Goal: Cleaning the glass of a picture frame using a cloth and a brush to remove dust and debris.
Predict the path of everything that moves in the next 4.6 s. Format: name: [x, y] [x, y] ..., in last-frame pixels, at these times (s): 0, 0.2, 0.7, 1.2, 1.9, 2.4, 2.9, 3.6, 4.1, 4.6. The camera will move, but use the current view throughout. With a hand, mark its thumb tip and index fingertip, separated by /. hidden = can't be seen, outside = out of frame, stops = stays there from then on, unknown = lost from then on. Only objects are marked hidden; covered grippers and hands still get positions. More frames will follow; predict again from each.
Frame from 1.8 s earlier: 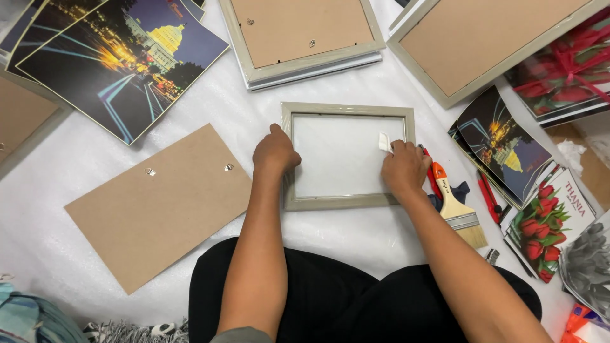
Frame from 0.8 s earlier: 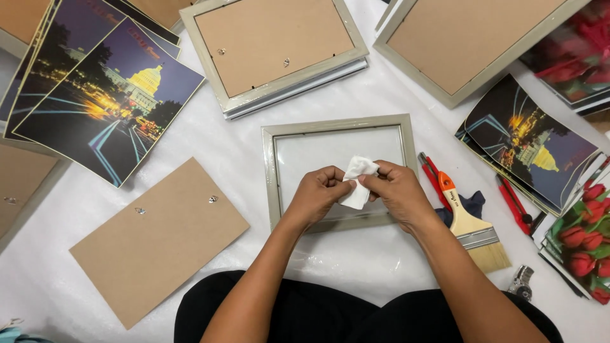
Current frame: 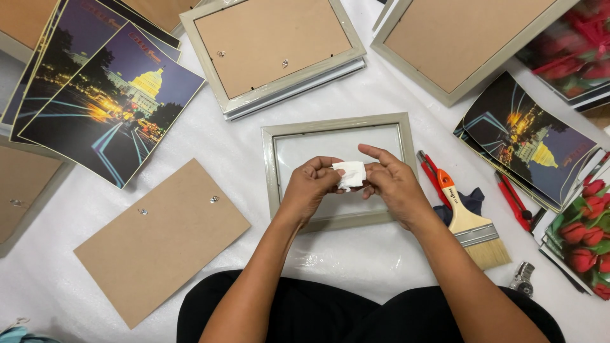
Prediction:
small white tissue: [350, 174] [350, 176] [353, 176] [353, 178] [370, 168] [375, 164] [381, 128] [280, 142] [390, 128] [290, 159]
left hand: [343, 173]/[341, 165] [344, 176]/[342, 164] [346, 177]/[349, 164] [342, 184]/[353, 174] [345, 178]/[332, 169] [280, 179]/[256, 163] [276, 183]/[262, 163] stops
right hand: [371, 175]/[361, 148] [355, 176]/[351, 173] [360, 175]/[356, 164] [358, 174]/[354, 169] [368, 168]/[370, 165] [372, 187]/[375, 167] [374, 154]/[385, 130] [292, 166]/[281, 143] [390, 154]/[393, 134] [292, 172]/[287, 163]

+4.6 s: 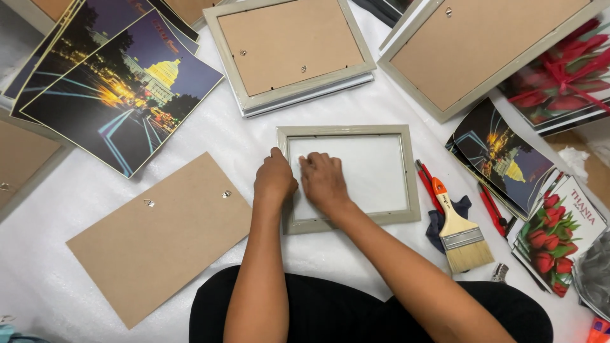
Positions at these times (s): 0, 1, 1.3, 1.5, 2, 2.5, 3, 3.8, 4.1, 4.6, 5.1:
small white tissue: [303, 159] [361, 160] [332, 168] [312, 174] [310, 183] [309, 193] [403, 179] [377, 139] [305, 141] [383, 138] [317, 183]
right hand: [305, 171]/[299, 163] [362, 170]/[359, 169] [375, 172]/[374, 172] [310, 185]/[307, 181] [395, 178]/[398, 180] [313, 205]/[308, 202] [403, 189]/[400, 183] [373, 168]/[376, 147] [315, 173]/[305, 148] [386, 170]/[383, 146] [325, 204]/[313, 186]

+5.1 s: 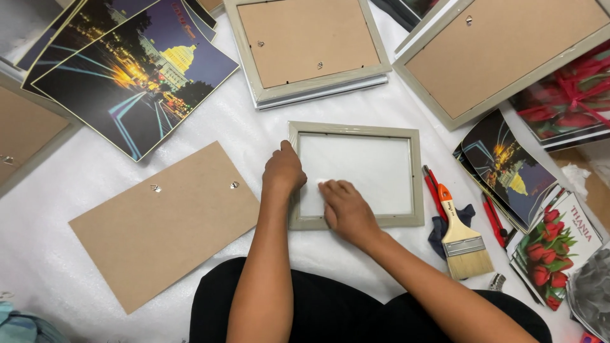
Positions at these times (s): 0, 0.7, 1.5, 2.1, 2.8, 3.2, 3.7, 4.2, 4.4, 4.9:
small white tissue: [322, 182] [301, 145] [403, 193] [369, 201] [325, 211] [351, 209] [345, 188] [392, 177] [399, 176] [343, 157]
right hand: [329, 205]/[318, 186] [308, 148]/[301, 149] [408, 200]/[404, 197] [317, 209]/[316, 205] [333, 214]/[327, 213] [362, 215]/[355, 212] [345, 199]/[344, 194] [393, 186]/[391, 183] [399, 184]/[398, 183] [346, 167]/[342, 162]

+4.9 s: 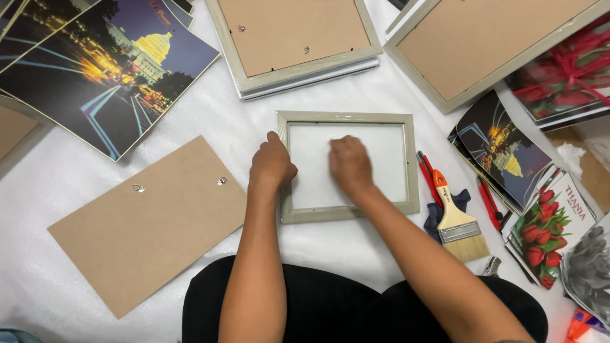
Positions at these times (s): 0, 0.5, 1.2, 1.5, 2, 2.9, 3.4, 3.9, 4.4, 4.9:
small white tissue: [332, 142] [340, 132] [362, 194] [424, 178] [444, 169] [432, 169] [426, 169] stops
wooden paintbrush with orange handle tip: [455, 217] [455, 217] [455, 217] [455, 217] [455, 217] [369, 175] [320, 202] [434, 181] [435, 158] [452, 147]
left hand: [285, 169]/[275, 147] [286, 168]/[276, 148] [286, 171]/[274, 147] [292, 170]/[272, 151] [291, 159]/[268, 152] [292, 164]/[263, 153] [285, 179]/[263, 162] [287, 181]/[270, 165] [292, 176]/[269, 154] [398, 284]/[394, 245]
right hand: [336, 152]/[331, 146] [343, 139]/[340, 137] [369, 189]/[362, 185] [433, 172]/[427, 169] [450, 170]/[457, 161] [396, 181]/[381, 166] [337, 194]/[331, 194] [444, 167]/[449, 185] [451, 149]/[448, 152] [462, 132]/[462, 136]

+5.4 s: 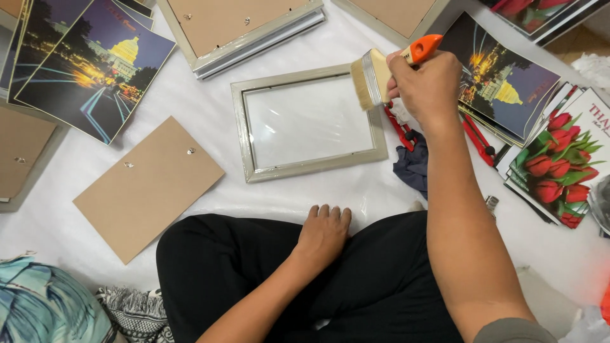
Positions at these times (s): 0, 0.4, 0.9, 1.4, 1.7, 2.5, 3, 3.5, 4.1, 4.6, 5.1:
wooden paintbrush with orange handle tip: [383, 73] [366, 102] [348, 88] [307, 90] [287, 103] [281, 104] [238, 139] [239, 133] [275, 123] [348, 105] [222, 94]
left hand: [343, 230]/[341, 210] [332, 189]/[331, 165] [223, 102]/[210, 97] [224, 96]/[214, 92] [221, 93]/[210, 90] [218, 93]/[207, 91] [220, 94]/[207, 93] [225, 95]/[215, 95] [228, 98]/[218, 98] [234, 104]/[219, 101] [251, 139]/[238, 129]
right hand: [393, 58]/[394, 73] [371, 86]/[382, 94] [363, 79]/[369, 87] [318, 100]/[318, 91] [298, 124]/[294, 110] [294, 131]/[285, 116] [259, 132]/[258, 127] [259, 134]/[258, 125] [285, 134]/[285, 129] [363, 102]/[363, 98] [242, 90]/[242, 86]

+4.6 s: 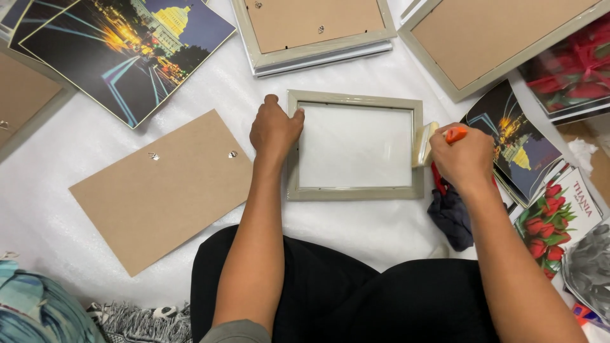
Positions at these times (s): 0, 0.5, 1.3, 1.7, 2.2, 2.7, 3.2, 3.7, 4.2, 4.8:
small white tissue: [441, 155] [441, 155] [441, 155] [441, 155] [441, 155] [441, 155] [451, 154] [380, 126] [374, 128] [379, 124]
wooden paintbrush with orange handle tip: [430, 143] [320, 109] [371, 140] [350, 110] [461, 156] [471, 224] stops
left hand: [297, 112]/[274, 102] [296, 150]/[278, 134] [295, 148]/[279, 133] [298, 148]/[280, 133] [300, 148]/[285, 137] [302, 147]/[279, 132] [308, 107]/[290, 104] [371, 132]/[366, 127] [366, 133]/[360, 132] [367, 124]/[358, 122]
right hand: [440, 141]/[437, 136] [332, 106]/[327, 100] [387, 138]/[382, 128] [365, 108]/[359, 97] [477, 138]/[473, 144] [453, 210]/[469, 195] [457, 161]/[456, 158] [385, 133]/[379, 130] [377, 131]/[373, 129] [380, 126]/[374, 131]

